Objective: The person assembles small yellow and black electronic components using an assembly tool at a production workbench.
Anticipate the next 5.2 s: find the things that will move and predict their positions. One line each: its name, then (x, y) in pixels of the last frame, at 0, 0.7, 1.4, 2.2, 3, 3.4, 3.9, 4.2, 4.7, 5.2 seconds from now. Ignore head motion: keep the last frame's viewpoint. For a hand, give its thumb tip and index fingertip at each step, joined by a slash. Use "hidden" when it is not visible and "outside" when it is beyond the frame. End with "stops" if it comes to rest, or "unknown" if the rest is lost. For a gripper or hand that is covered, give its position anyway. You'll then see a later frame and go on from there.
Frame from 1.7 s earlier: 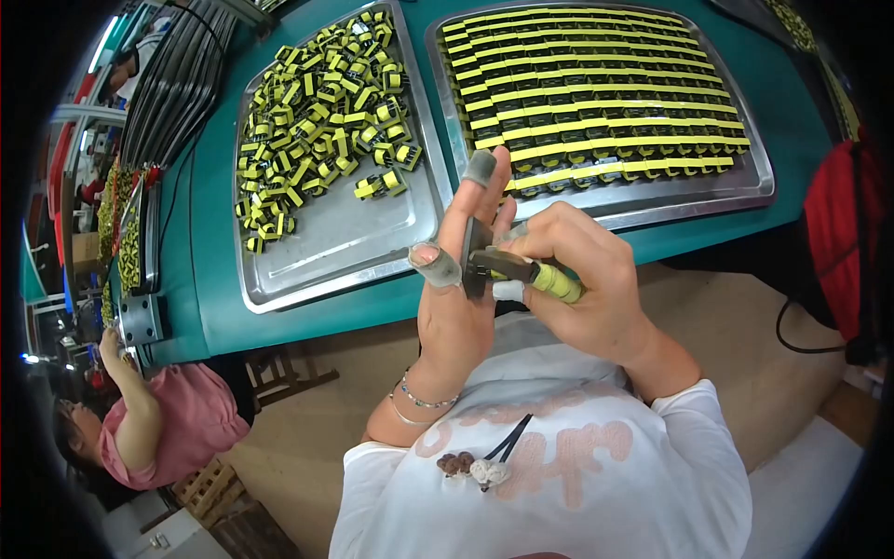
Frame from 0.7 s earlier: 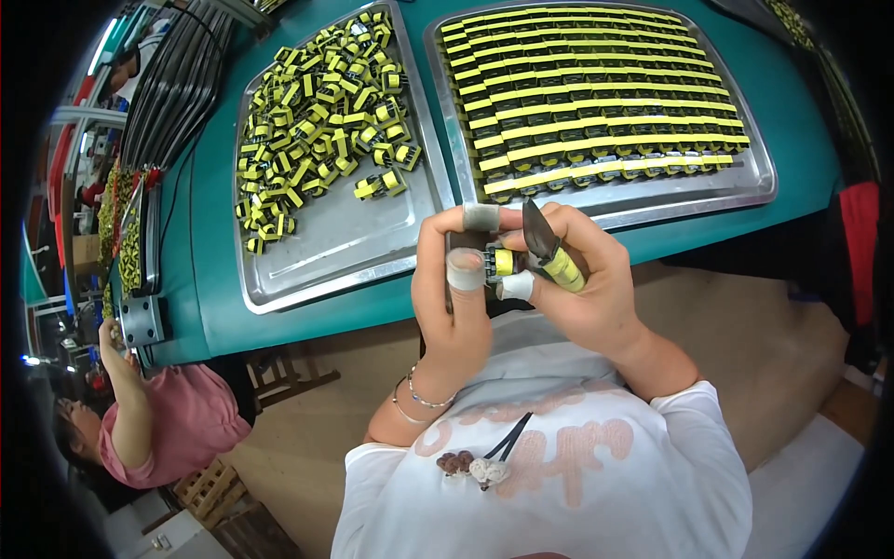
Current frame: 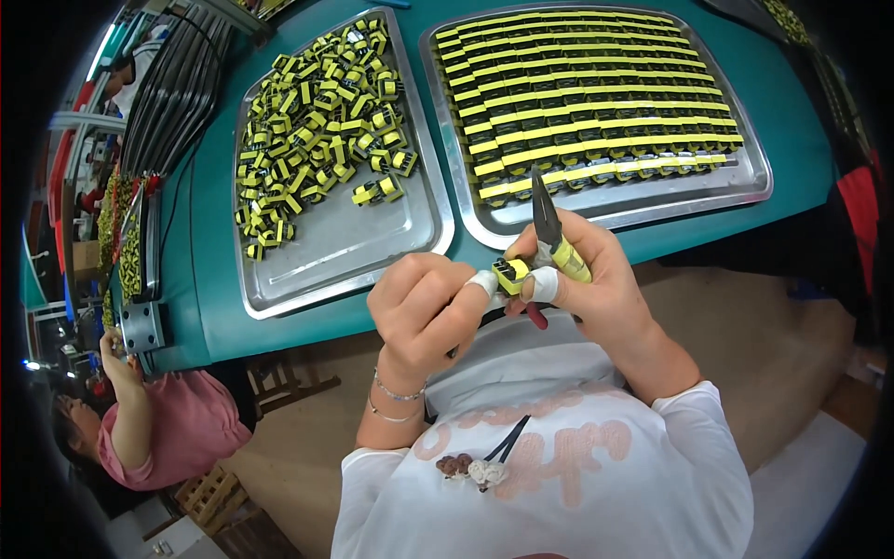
pliers with yellow-taped handles: (556, 243) (524, 266) (507, 285) (515, 280) (506, 299) (510, 327) (538, 325) (714, 197) (738, 168) (734, 164)
dark square metal plate: (433, 263) (411, 271) (433, 278) hidden (438, 276) (468, 268) (477, 271) (343, 235) (336, 233) (329, 254)
yellow and black component: (510, 274) (467, 280) (461, 283) (464, 282) (456, 286) (474, 309) (505, 305) (689, 170) (727, 166) (723, 164)
yellow and black component: (366, 193) (366, 193) (366, 193) (366, 193) (366, 193) (366, 193) (366, 193) (366, 193) (366, 193) (369, 220)
left hand: (483, 295)/(478, 288) (299, 273)/(385, 202) (315, 294)/(418, 163) unknown
right hand: (520, 283)/(517, 256) (487, 301)/(478, 260) (493, 296)/(479, 264) (507, 292)/(491, 270) (510, 298)/(468, 275) (507, 302)/(479, 297) (534, 300)/(510, 291) (698, 196)/(708, 161) (743, 180)/(743, 156) (736, 177)/(741, 157)

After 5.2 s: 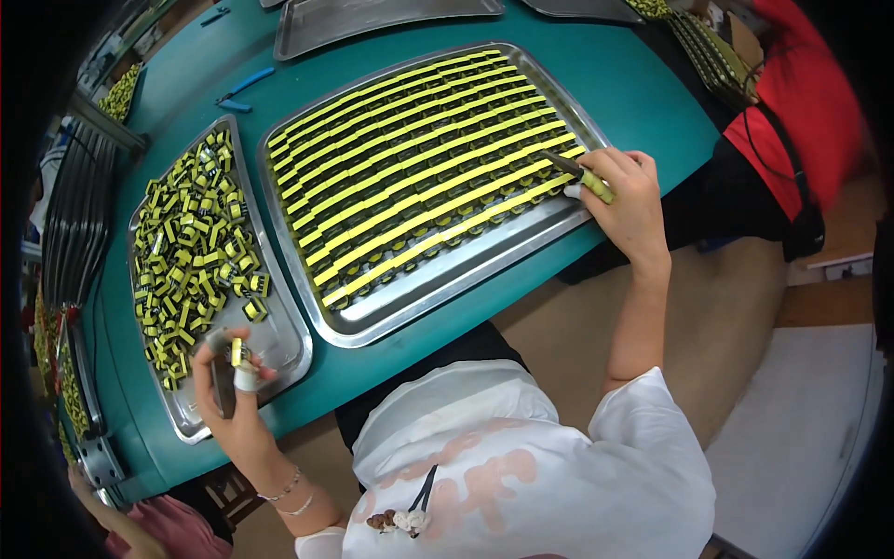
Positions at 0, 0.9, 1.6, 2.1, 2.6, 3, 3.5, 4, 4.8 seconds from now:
pliers with yellow-taped handles: (583, 175) (408, 323) (421, 343) (415, 343) (414, 347) (410, 344) (392, 336) (393, 329) (371, 386)
dark square metal plate: (223, 383) (300, 378) (319, 387) (302, 390) (306, 395) (303, 399) (311, 391) (276, 385) (297, 392)
yellow and black component: (240, 352) (327, 357) (352, 381) (328, 367) (326, 369) (322, 374) (339, 370) (353, 364) (324, 385)
left hand: (240, 359)/(219, 332) (332, 363)/(335, 321) (354, 389)/(361, 347) (355, 375)/(329, 346) (361, 373)/(323, 353) (353, 377)/(316, 347) (326, 371)/(323, 320) (221, 390)/(252, 324) (236, 438)/(269, 289)
right hand: (588, 186)/(588, 165) (422, 335)/(391, 310) (439, 343)/(409, 332) (424, 353)/(398, 329) (434, 352)/(407, 334) (427, 349)/(402, 331) (377, 371)/(352, 340) (376, 367)/(361, 337) (379, 383)/(327, 367)

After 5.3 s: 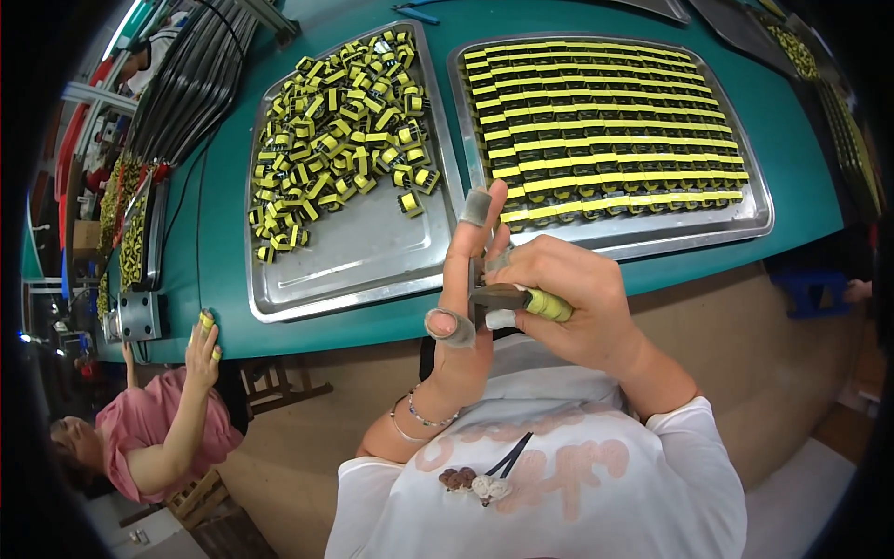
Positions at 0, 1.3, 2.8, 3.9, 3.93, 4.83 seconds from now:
pliers with yellow-taped handles: (527, 299) (777, 223) (761, 201) (551, 258) (553, 260) (566, 281)
dark square metal plate: (475, 291) (380, 236) (327, 236) (420, 275) (422, 276) (436, 292)
yellow and black component: (493, 291) (757, 203) (746, 197) stops
yellow and black component: (409, 204) (409, 204) (366, 209) (475, 260) (477, 262) (493, 277)
left hand: (417, 322)/(473, 192) (387, 222)/(379, 187) (348, 216)/(344, 185) (458, 267)/(479, 228) (462, 268)/(483, 230) (490, 293)/(485, 256)
right hand: (515, 312)/(501, 284) (763, 227)/(773, 201) (757, 214)/(769, 195) (563, 274)/(553, 239) (562, 276)/(552, 242) (562, 299)/(563, 266)

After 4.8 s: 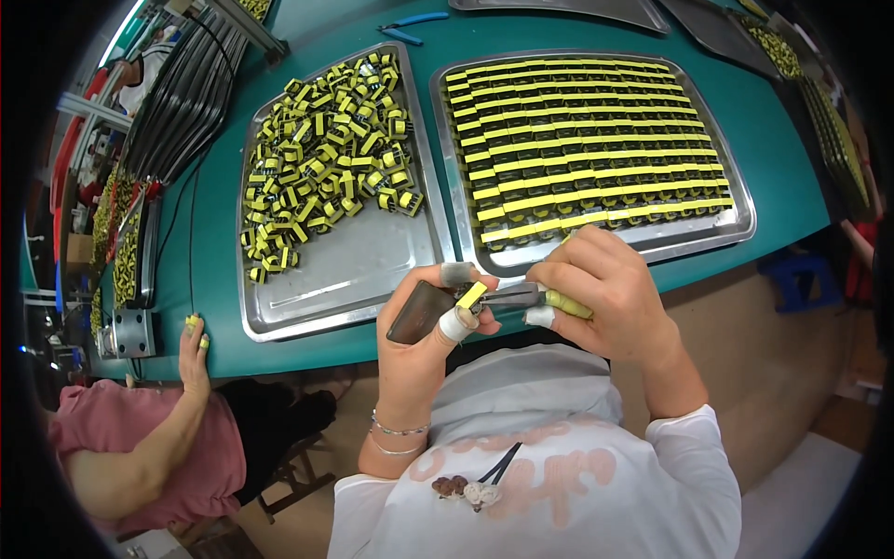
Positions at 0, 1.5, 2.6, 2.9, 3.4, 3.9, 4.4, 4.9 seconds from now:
pliers with yellow-taped handles: (546, 296) (511, 302) (519, 319) (516, 316) (514, 334) (581, 316) (505, 265) (620, 259)
dark square metal plate: (419, 312) (420, 337) (444, 310) (455, 317) (465, 305) (394, 276) (407, 255) (387, 257)
yellow and black component: (472, 296) (476, 317) (472, 311) (473, 319) (481, 320) (547, 305) (523, 280) (498, 253)
yellow and black component: (411, 203) (411, 203) (411, 203) (411, 203) (411, 203) (411, 203) (418, 215) (416, 227)
left hand: (471, 311)/(466, 275) (429, 310)/(425, 263) (363, 314)/(445, 210) (392, 345)/(450, 212) (413, 299)/(488, 226) (413, 246)/(405, 206) (402, 243)/(407, 207) (407, 256)/(404, 220)
right hand: (542, 314)/(543, 282) (499, 347)/(472, 303) (507, 331)/(478, 291) (512, 333)/(487, 299) (521, 332)/(488, 308) (553, 311)/(547, 284) (520, 269)/(507, 251) (566, 271)/(575, 244)

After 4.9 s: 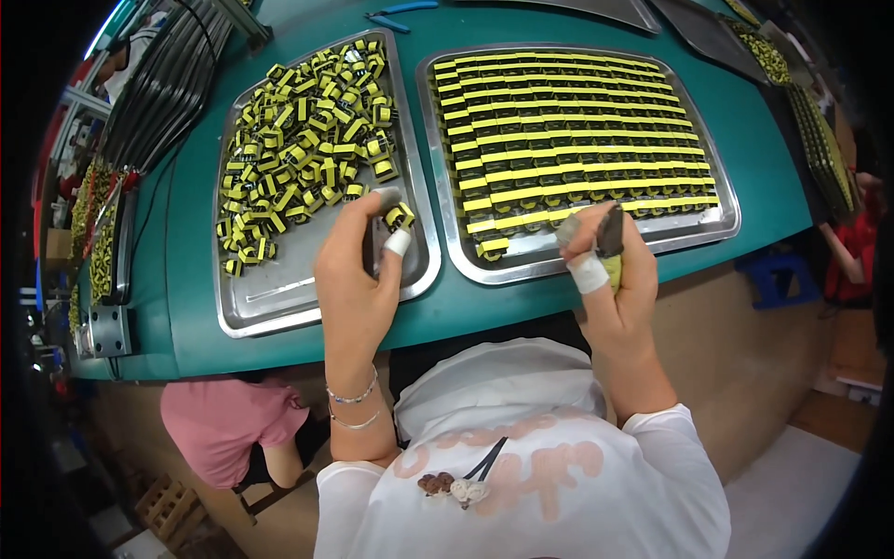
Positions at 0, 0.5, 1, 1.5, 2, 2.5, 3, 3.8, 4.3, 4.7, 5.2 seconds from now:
pliers with yellow-taped handles: (610, 253) (491, 291) (494, 291) (545, 277) (531, 330) (522, 298) (533, 278) (544, 295) (538, 297) (540, 299) (532, 305)
dark square metal plate: (369, 247) (360, 305) (346, 294) (362, 292) (375, 291) (407, 293) (410, 300) (416, 312) (414, 326) stops
yellow and black component: (400, 217) (398, 266) (389, 259) (408, 261) (429, 261) (467, 277) (463, 284) (472, 296) (465, 297) stops
left hand: (389, 247)/(387, 209) (397, 283)/(388, 247) (391, 278)/(383, 236) (404, 280)/(401, 228) (397, 261)/(426, 228) (440, 275)/(469, 240) (449, 283)/(465, 248) (472, 307)/(469, 268) (477, 316)/(448, 272) stops
right hand: (555, 264)/(565, 236) (505, 293)/(484, 264) (504, 296)/(493, 256) (533, 283)/(522, 254) (510, 352)/(501, 328) (531, 311)/(519, 277) (540, 296)/(528, 258) (548, 307)/(536, 276) (541, 308)/(533, 277) (537, 314)/(536, 283) (544, 318)/(537, 289)

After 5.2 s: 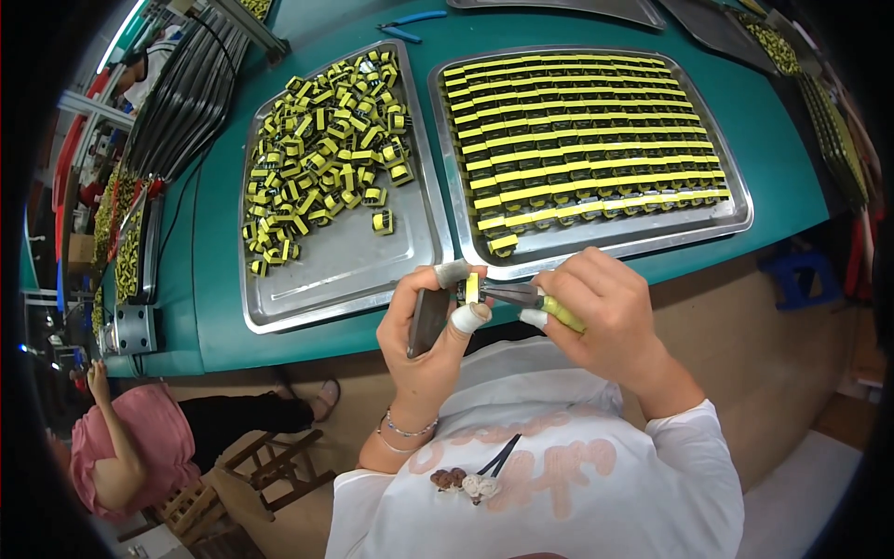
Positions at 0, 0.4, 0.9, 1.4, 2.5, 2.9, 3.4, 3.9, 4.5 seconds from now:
pliers with yellow-taped handles: (542, 300) (534, 285) (537, 299) (509, 322) (520, 306) (514, 319) (507, 328) (513, 360) (525, 357)
dark square metal plate: (426, 320) (438, 315) (417, 302) (442, 310) (448, 312) (447, 307) (456, 310) (465, 309) (441, 288)
yellow and black component: (471, 288) (492, 299) (497, 305) (471, 310) (474, 309) (471, 311) (474, 315) (485, 330) (496, 338)
left hand: (484, 304)/(456, 267) (467, 292)/(475, 252) (340, 302)/(415, 227) (359, 340)/(428, 204) (373, 332)/(440, 208) (378, 316)/(438, 209) (418, 353)/(454, 209) (408, 320)/(483, 227) (425, 277)/(449, 229)
right hand: (555, 313)/(546, 284) (524, 305)/(507, 275) (508, 327)/(501, 277) (509, 328)/(472, 291) (509, 323)/(484, 296) (501, 327)/(483, 302) (503, 330)/(478, 302) (502, 336)/(480, 324) (516, 333)/(499, 319)

